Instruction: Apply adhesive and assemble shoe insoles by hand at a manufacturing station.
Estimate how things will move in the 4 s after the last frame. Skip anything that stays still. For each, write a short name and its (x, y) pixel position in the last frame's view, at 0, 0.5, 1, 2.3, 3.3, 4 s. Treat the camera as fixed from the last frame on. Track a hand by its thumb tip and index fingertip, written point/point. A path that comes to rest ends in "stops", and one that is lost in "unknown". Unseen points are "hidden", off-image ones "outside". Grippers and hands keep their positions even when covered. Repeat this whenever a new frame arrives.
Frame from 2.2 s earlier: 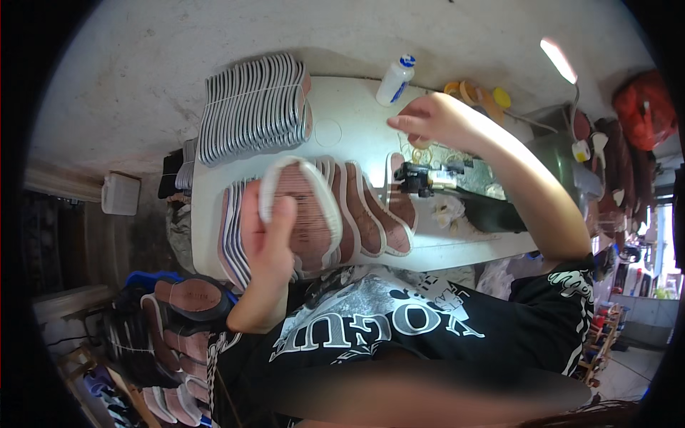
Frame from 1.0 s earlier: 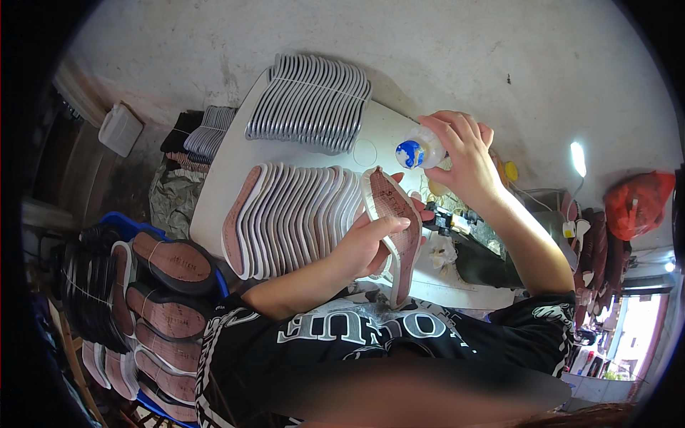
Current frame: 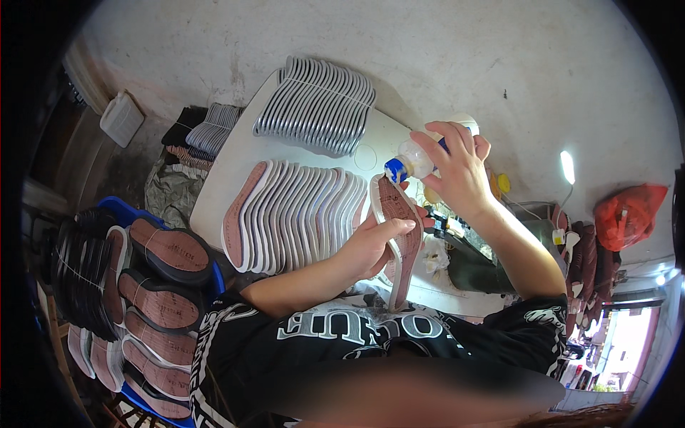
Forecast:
white glue bottle with blue cap: (431, 150) (431, 150) hidden (424, 135) (420, 146) (420, 146)
pink insole with white edging: (399, 235) (399, 236) (401, 235) (375, 212) (372, 217) (366, 266)
left hand: (407, 226)/(407, 189) (407, 226)/(407, 190) (407, 225)/(408, 189) (357, 196)/(382, 167) (343, 189)/(365, 151) (389, 237)/(391, 241)

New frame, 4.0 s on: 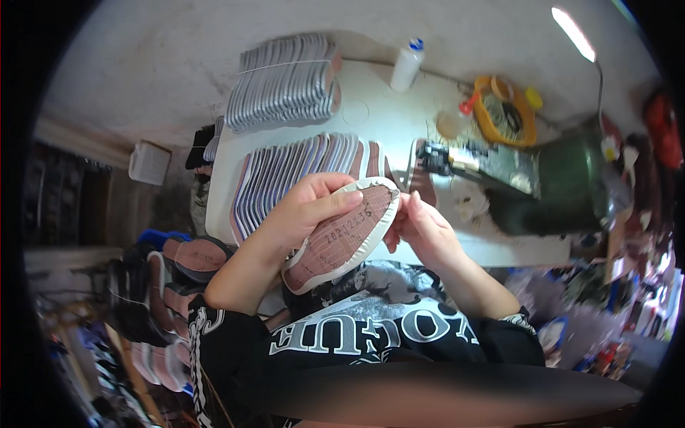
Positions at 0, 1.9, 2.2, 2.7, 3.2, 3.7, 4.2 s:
pink insole with white edging: (342, 235) (398, 237) (394, 239) (395, 237) (391, 237) (387, 239) (390, 231)
left hand: (358, 196)/(372, 200) (413, 227)/(406, 232) (408, 228)/(399, 236) (406, 225)/(400, 230) (399, 226)/(391, 229) (395, 228)/(390, 229) (390, 231)/(387, 224)
right hand: (416, 195)/(383, 219) (426, 224)/(411, 230) (423, 229)/(412, 237) (420, 222)/(407, 236) (414, 222)/(411, 220) (405, 225)/(406, 229) (420, 213)/(418, 221)

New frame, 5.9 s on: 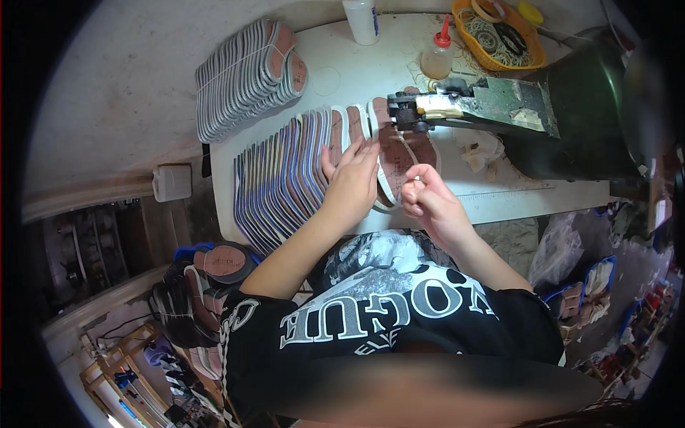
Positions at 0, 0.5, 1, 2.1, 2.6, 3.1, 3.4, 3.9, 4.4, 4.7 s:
pink insole with white edging: (338, 139) (348, 167) (347, 153) (382, 150) (386, 136) (412, 120) (419, 115) (412, 112) (405, 110) (393, 105)
left hand: (375, 169)/(376, 149) (340, 173)/(335, 177) (330, 175)/(329, 169) (372, 126)/(379, 113) (398, 129)/(388, 106) (414, 88)/(400, 73) (421, 82)/(406, 73) (421, 67)/(392, 50) (418, 107)/(406, 88) (413, 97)/(395, 85)
right hand: (416, 191)/(407, 183) (368, 202)/(373, 190) (348, 177)/(348, 163) (400, 150)/(367, 132) (394, 164)/(397, 173) (434, 166)/(425, 156) (441, 163)/(430, 160) (429, 146)/(414, 150) (423, 132)/(403, 132) (429, 122)/(401, 125)

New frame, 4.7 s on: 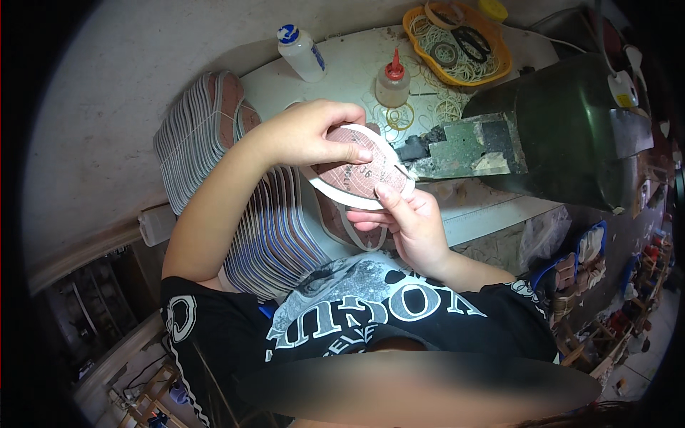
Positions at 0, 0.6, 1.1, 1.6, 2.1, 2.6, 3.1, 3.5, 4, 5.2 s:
pink insole with white edging: (350, 163) (342, 209) (382, 210) (382, 191) (377, 160) (362, 169) (329, 206) (384, 232) (393, 191) hidden
left hand: (367, 160)/(348, 142) (365, 174)/(343, 189) (379, 193)/(366, 205) (371, 149)/(350, 176) (370, 167)/(387, 118) (371, 170)/(353, 143) (372, 173)/(342, 179) (383, 173)/(365, 204) (377, 136)/(347, 170) (262, 225)/(268, 198)
right hand: (386, 187)/(360, 187) (397, 176)/(378, 188) (395, 200)/(384, 193) (389, 255)/(380, 253) (384, 189)/(366, 188) (392, 186)/(369, 185) (397, 173)/(375, 181) (394, 184)/(384, 194) (414, 219)/(404, 216) (334, 274)/(337, 271)

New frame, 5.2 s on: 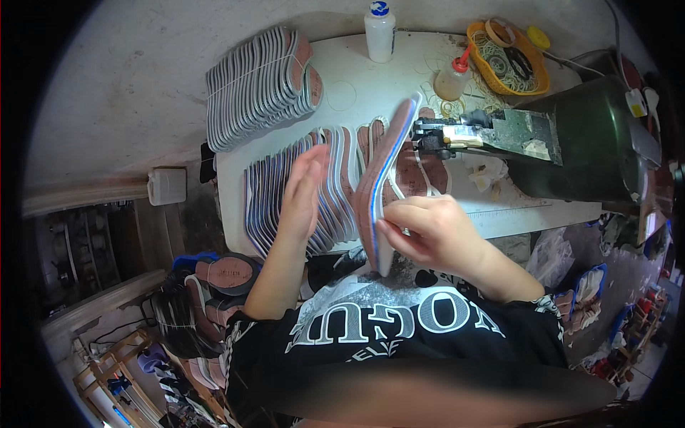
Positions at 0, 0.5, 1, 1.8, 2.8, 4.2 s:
pink insole with white edging: (380, 182) (429, 161) (425, 132) (438, 129) (405, 149) (446, 130)
left hand: (316, 165)/(322, 148) (429, 181)/(426, 146) (441, 113)/(427, 95) (452, 86)/(420, 49) (437, 128)/(401, 124) (436, 79)/(402, 85)
right hand: (389, 224)/(391, 223) (433, 205)/(414, 202) (444, 200)/(431, 190) (446, 177)/(430, 177) (460, 138)/(443, 144) (449, 178)/(429, 185)

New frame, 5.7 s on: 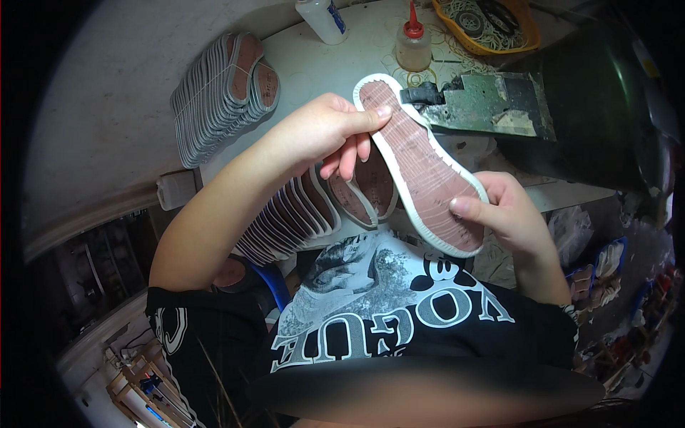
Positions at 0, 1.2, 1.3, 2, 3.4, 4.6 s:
pink insole with white edging: (417, 166) (314, 181) (312, 186) (307, 180) (407, 140) (320, 153)
left hand: (391, 111)/(363, 155) (310, 156)/(327, 153) (304, 157)/(322, 152) (310, 163)/(321, 149) (391, 67)/(376, 66) (298, 170)/(289, 144)
right hand: (448, 209)/(434, 206) (348, 178)/(353, 178) (347, 182)/(356, 186) (366, 199)/(365, 189) (429, 182)/(407, 184) (362, 167)/(383, 219)

